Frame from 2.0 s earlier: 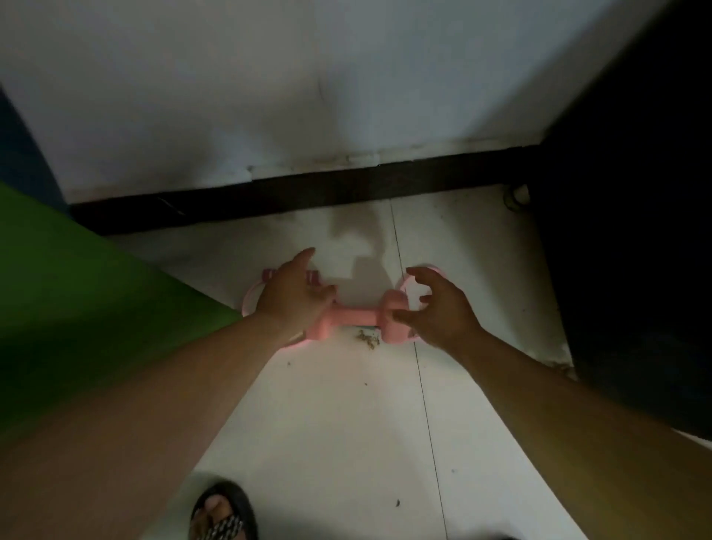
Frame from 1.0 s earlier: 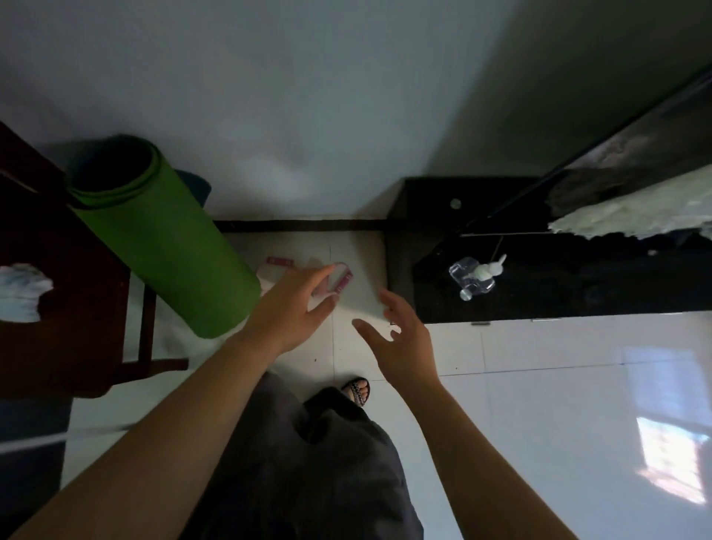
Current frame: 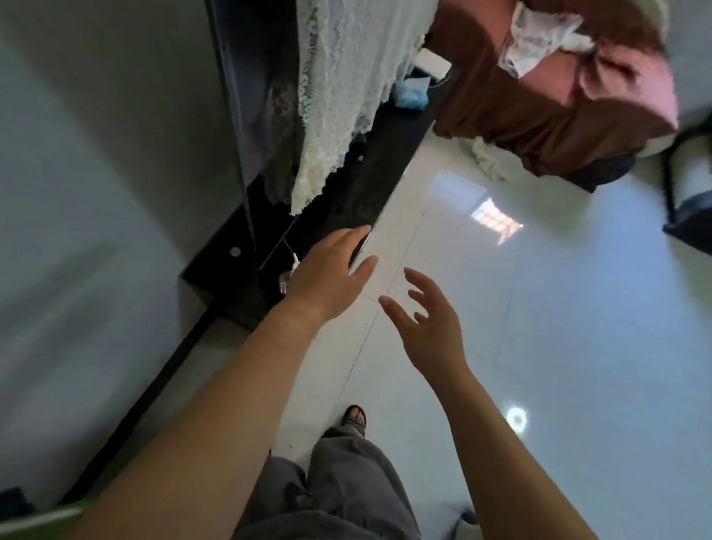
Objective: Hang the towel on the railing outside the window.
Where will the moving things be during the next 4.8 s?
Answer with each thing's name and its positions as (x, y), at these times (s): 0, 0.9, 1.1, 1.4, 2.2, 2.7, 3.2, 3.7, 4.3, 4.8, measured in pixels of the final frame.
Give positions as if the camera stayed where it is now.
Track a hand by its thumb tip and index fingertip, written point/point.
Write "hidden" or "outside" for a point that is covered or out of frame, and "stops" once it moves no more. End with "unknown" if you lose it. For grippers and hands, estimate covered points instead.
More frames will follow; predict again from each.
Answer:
left hand: (377, 250)/(370, 218) (711, 315)/outside outside (684, 237)/(682, 211) (588, 77)/(583, 65) (608, 26)/(605, 19) outside outside (579, 70)/(582, 73) (509, 136)/(512, 139)
right hand: (381, 295)/(405, 265) outside outside outside (617, 89)/(621, 83) (621, 42)/(622, 43) (616, 5)/(620, 8) (624, 5)/(629, 10) (583, 81)/(587, 84) (509, 149)/(514, 154)

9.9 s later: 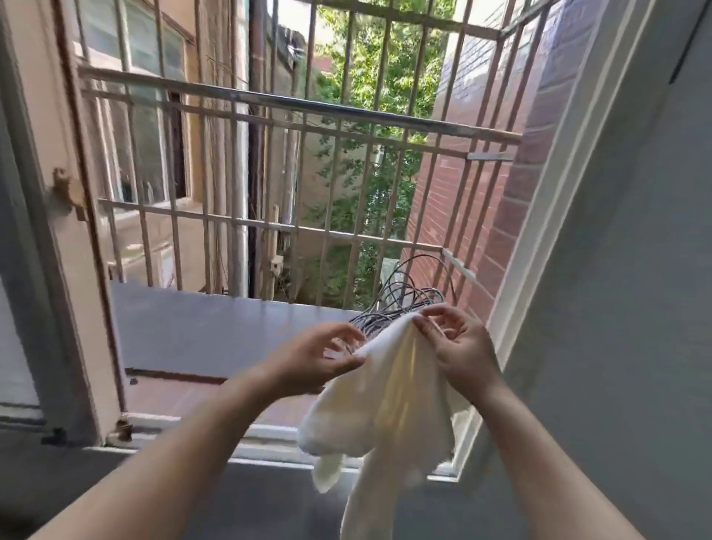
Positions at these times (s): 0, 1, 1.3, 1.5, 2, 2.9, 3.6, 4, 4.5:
white towel: (386, 410) (374, 206) (383, 181) (387, 167) (385, 130) (363, 147) (372, 145) (361, 139) (372, 139)
left hand: (366, 357)/(365, 345) (369, 181)/(367, 162) (368, 141)/(371, 128) (372, 114)/(378, 102) (379, 56)/(383, 46) (362, 98)/(365, 82) (363, 84)/(364, 73) (362, 78)/(362, 70) (356, 79)/(355, 78)
right hand: (413, 317)/(416, 320) (390, 129)/(391, 130) (408, 109)/(410, 109) (416, 95)/(420, 94) (420, 59)/(421, 60) (378, 86)/(380, 86) (397, 80)/(402, 78) (381, 91)/(392, 71) (375, 103)/(378, 94)

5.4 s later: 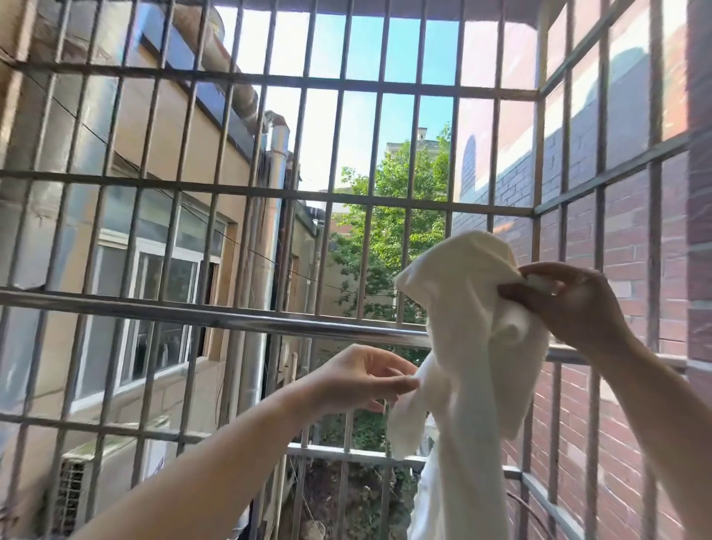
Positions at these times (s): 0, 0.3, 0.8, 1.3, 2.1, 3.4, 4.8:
white towel: (465, 373) (476, 343) (423, 356) (413, 372) (364, 389) (345, 380) (324, 394)
left hand: (420, 383)/(424, 376) (429, 326)/(428, 329) (363, 287)/(365, 279) (402, 313)/(403, 313) (383, 305)/(379, 305) (369, 292)/(367, 286) (387, 303)/(384, 301)
right hand: (501, 283)/(511, 272) (511, 264)/(526, 252) (449, 301)/(454, 292) (454, 315)/(449, 293) (426, 352)/(422, 319) (393, 298)/(395, 296) (397, 322)/(394, 298)

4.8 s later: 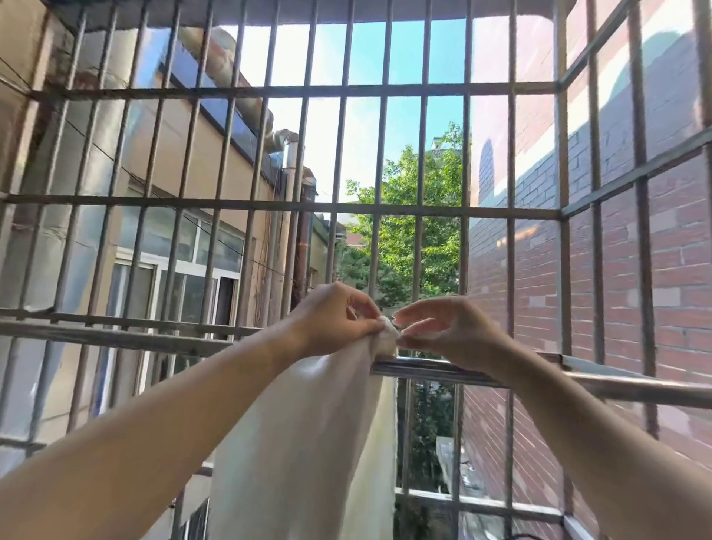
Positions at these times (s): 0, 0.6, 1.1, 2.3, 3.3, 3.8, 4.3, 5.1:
white towel: (309, 440) (342, 440) (393, 472) (377, 503) (399, 494) (397, 495) (390, 493) (390, 532)
left hand: (386, 325)/(384, 323) (331, 338)/(332, 333) (349, 352)/(351, 342) (298, 387)/(294, 371) (437, 369)/(418, 367) (441, 366)/(418, 367) (365, 367)/(359, 351) (339, 392)/(346, 349)
right hand: (398, 348)/(394, 320) (440, 332)/(447, 325) (445, 373)/(445, 347) (483, 376)/(481, 360) (484, 376)/(483, 366) (490, 390)/(500, 369) (398, 384)/(407, 351) (399, 391)/(410, 351)

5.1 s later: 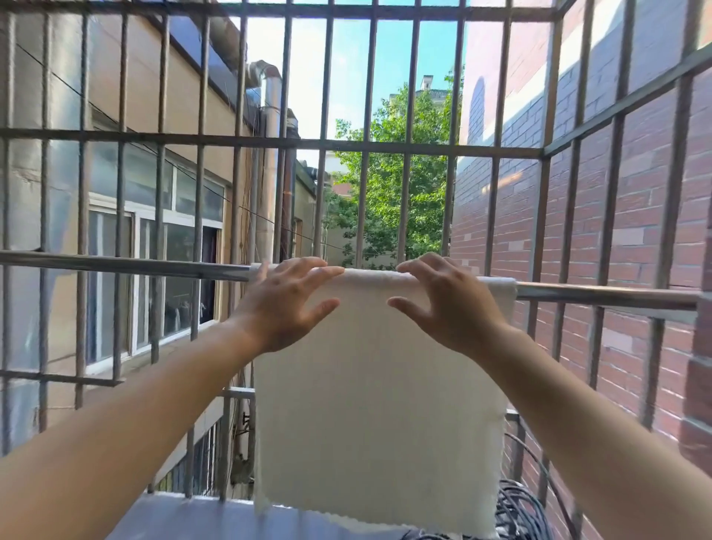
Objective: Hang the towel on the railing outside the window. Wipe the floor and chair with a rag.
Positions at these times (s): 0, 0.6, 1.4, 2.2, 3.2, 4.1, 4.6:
white towel: (380, 401) (368, 423) (368, 423) hidden hidden hidden hidden
left hand: (338, 298)/(342, 267) (298, 500)/(310, 432) outside unknown
right hand: (389, 297)/(398, 267) (329, 520)/(341, 450) outside unknown

